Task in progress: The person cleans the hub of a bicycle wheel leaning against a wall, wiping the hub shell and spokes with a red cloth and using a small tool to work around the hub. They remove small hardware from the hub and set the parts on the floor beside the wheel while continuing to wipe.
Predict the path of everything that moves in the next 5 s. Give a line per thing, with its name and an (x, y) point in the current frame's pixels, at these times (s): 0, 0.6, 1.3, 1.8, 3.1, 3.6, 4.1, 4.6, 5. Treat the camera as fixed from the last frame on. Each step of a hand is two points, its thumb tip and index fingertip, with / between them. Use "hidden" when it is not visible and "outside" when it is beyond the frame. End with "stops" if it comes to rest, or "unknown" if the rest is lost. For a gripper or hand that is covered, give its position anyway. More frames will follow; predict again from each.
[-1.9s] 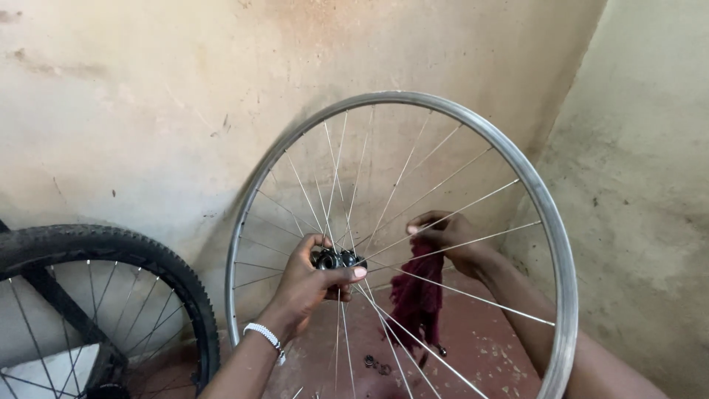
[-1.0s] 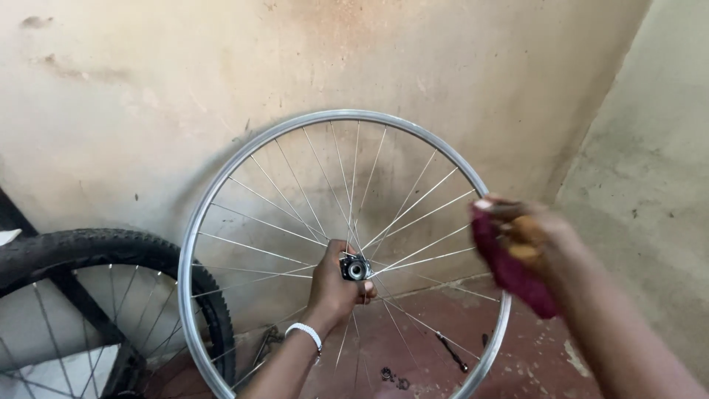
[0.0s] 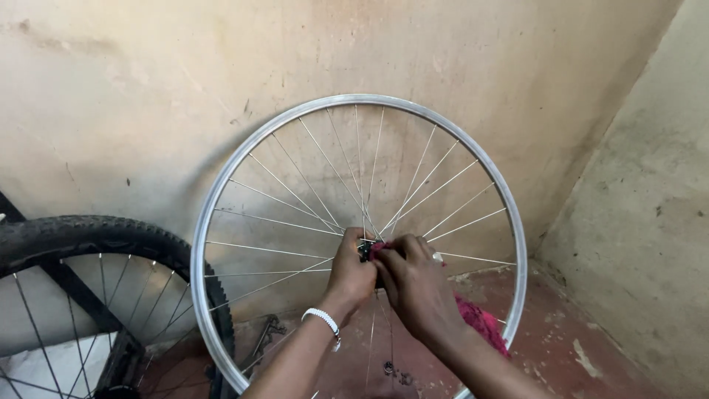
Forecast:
silver spoked bicycle wheel without tire: (366, 250) (370, 244) (373, 246) (376, 244) (373, 242) (376, 243) stops
dark red cloth: (474, 318) (479, 303) (409, 309) (410, 297) (423, 308) stops
left hand: (370, 269)/(373, 239) (368, 223)/(376, 229) (388, 277)/(386, 246) (378, 270)/(387, 239) (364, 251)/(361, 210) (372, 259)/(361, 208) (376, 258)/(366, 208) stops
right hand: (378, 266)/(379, 255) (407, 236)/(406, 232) (390, 274)/(384, 267) (425, 240)/(425, 230) (392, 250)/(402, 254) (391, 251)/(401, 257) (386, 268)/(412, 255) (394, 249)/(406, 256) (395, 250)/(409, 257)

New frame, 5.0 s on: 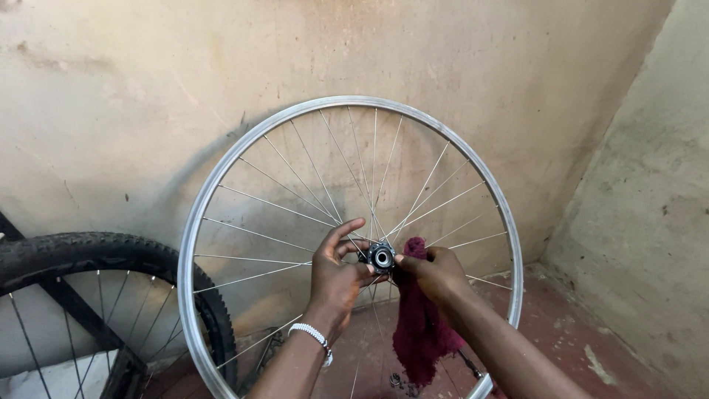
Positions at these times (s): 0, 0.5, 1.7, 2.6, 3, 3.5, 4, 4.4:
silver spoked bicycle wheel without tire: (372, 255) (375, 255) (375, 258) (375, 260) (372, 260) (376, 262) (383, 265) (397, 271)
dark red cloth: (423, 319) (424, 319) (418, 322) (421, 320) (415, 321) (403, 319) (405, 321) (411, 323)
left hand: (369, 273)/(358, 221) (366, 267)/(361, 221) (367, 263)/(362, 228) (372, 264)/(363, 248) (377, 269)/(362, 263) (372, 283)/(360, 279) (369, 283)/(354, 263) (381, 297)/(383, 298)
right hand: (389, 263)/(404, 269) (394, 265)/(406, 270) (377, 284)/(404, 276) (390, 260)/(408, 277) (370, 268)/(398, 284) (424, 266)/(411, 269) (434, 269)/(428, 263) (448, 276)/(443, 271)

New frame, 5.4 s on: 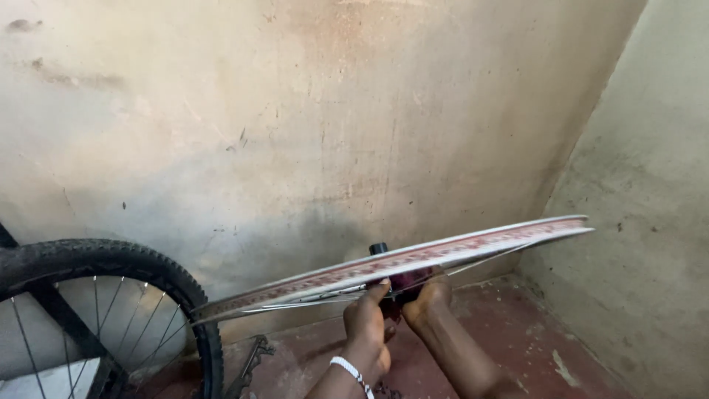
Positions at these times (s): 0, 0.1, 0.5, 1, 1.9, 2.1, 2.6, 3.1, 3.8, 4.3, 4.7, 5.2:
silver spoked bicycle wheel without tire: (388, 275) (380, 278) (360, 290) (359, 306) (340, 299) (333, 295) (340, 286) (337, 291) (345, 291) (357, 281) stops
dark red cloth: (410, 286) (400, 289) (382, 273) (472, 301) (419, 398) (406, 380) (440, 397) (408, 389) (390, 340) (418, 331) (428, 343) (421, 356)
left hand: (382, 285)/(387, 299) (369, 294)/(380, 291) (352, 286)/(363, 285) (349, 299)/(362, 294) (325, 292)/(338, 275) (314, 287)/(328, 272) (332, 264)/(346, 266) (346, 257)/(358, 263) (359, 263)/(366, 269) (352, 247)/(363, 257) (343, 248)/(359, 258) (344, 246)/(362, 257)
right hand: (432, 267)/(421, 257) (420, 271)/(409, 263) (470, 275)/(466, 274) (554, 283)/(570, 279) (376, 351)/(405, 346) (374, 329)/(396, 334) (383, 317)/(370, 298) (370, 296)/(371, 276) (389, 262)/(392, 257) (430, 243)/(432, 242) (422, 262)/(429, 256) (408, 280)/(401, 267)

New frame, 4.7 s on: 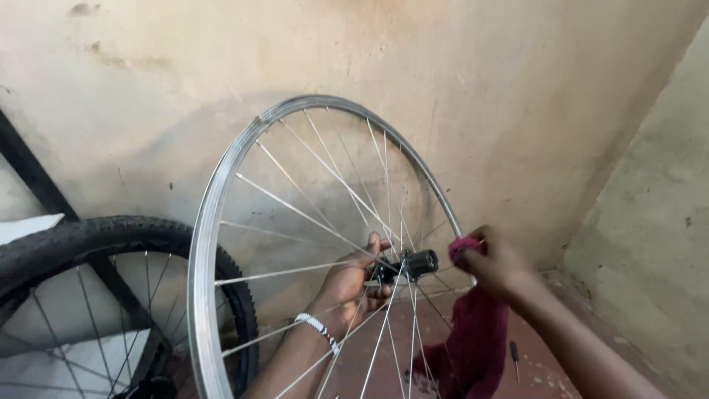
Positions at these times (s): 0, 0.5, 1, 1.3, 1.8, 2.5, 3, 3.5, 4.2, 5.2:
silver spoked bicycle wheel without tire: (382, 268) (387, 269) (379, 262) (372, 261) (373, 258) (387, 265) (388, 264) (379, 260) (396, 266) (461, 233)
dark red cloth: (474, 332) (468, 344) (487, 364) outside (583, 392) stops
left hand: (374, 236)/(390, 247) (375, 234)/(393, 247) (364, 229)/(382, 237) (369, 233)/(385, 233) (369, 230)/(384, 230) (381, 235)/(397, 240) (372, 230)/(392, 236) (360, 230)/(382, 236) (378, 236)/(399, 245) (247, 179)/(288, 187)
right hand: (457, 255)/(465, 248) (442, 272)/(435, 259) (451, 309)/(471, 312) (504, 360)/(506, 370) (491, 366)/(480, 352) (446, 291)/(439, 278) (488, 292)/(487, 303) (488, 336)/(481, 344) (463, 258)/(453, 279) (444, 230)/(467, 236)

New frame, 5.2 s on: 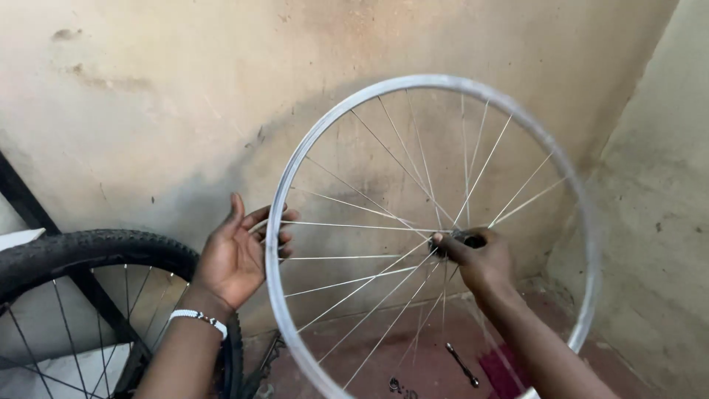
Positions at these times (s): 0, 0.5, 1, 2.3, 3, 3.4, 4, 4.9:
silver spoked bicycle wheel without tire: (443, 244) (434, 229) (432, 229) (399, 239) (373, 232) (359, 221) (346, 220) (347, 220)
left hand: (242, 199)/(281, 205) (267, 203)/(276, 225) (291, 229)/(265, 239) (406, 292)/(380, 267) (380, 274)/(365, 257) (379, 252)/(356, 254) (371, 247)/(347, 252) (372, 247)/(351, 252)
right hand: (427, 242)/(449, 246) (419, 254)/(434, 229) (418, 261)/(421, 236) (402, 272)/(393, 247) (430, 262)/(437, 246) (421, 346)/(433, 326) (421, 336)/(441, 325) (425, 325)/(437, 317)

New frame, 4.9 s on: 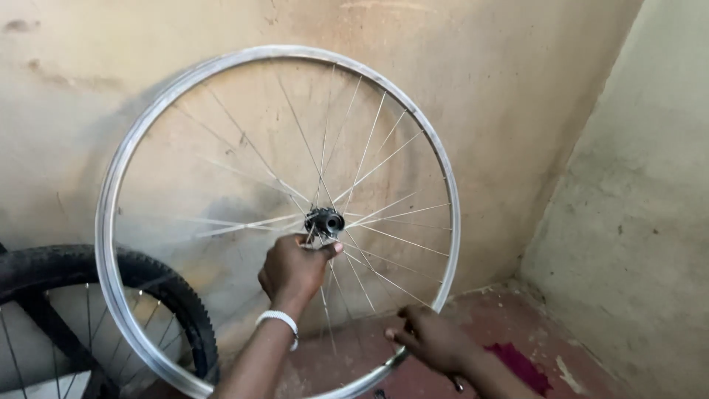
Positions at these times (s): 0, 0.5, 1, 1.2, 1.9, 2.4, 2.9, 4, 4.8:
silver spoked bicycle wheel without tire: (316, 222) (319, 225) (327, 233) (327, 237) (342, 244) (345, 246) (353, 262) (358, 282) (365, 289)
left hand: (340, 248)/(319, 253) (343, 251)/(321, 252) (346, 264)/(322, 261) (346, 267)/(322, 263) (356, 278)/(339, 267) (359, 279)/(338, 279) (359, 296)/(342, 291) (345, 313)/(336, 299) (353, 314)/(343, 301)
right hand: (395, 327)/(407, 318) (424, 315)/(431, 296) (440, 293)/(444, 272) (428, 297)/(431, 281) (459, 250)/(451, 269) (461, 252)/(461, 271) (485, 241)/(469, 227) (464, 234)/(460, 250) (432, 218)/(433, 238)

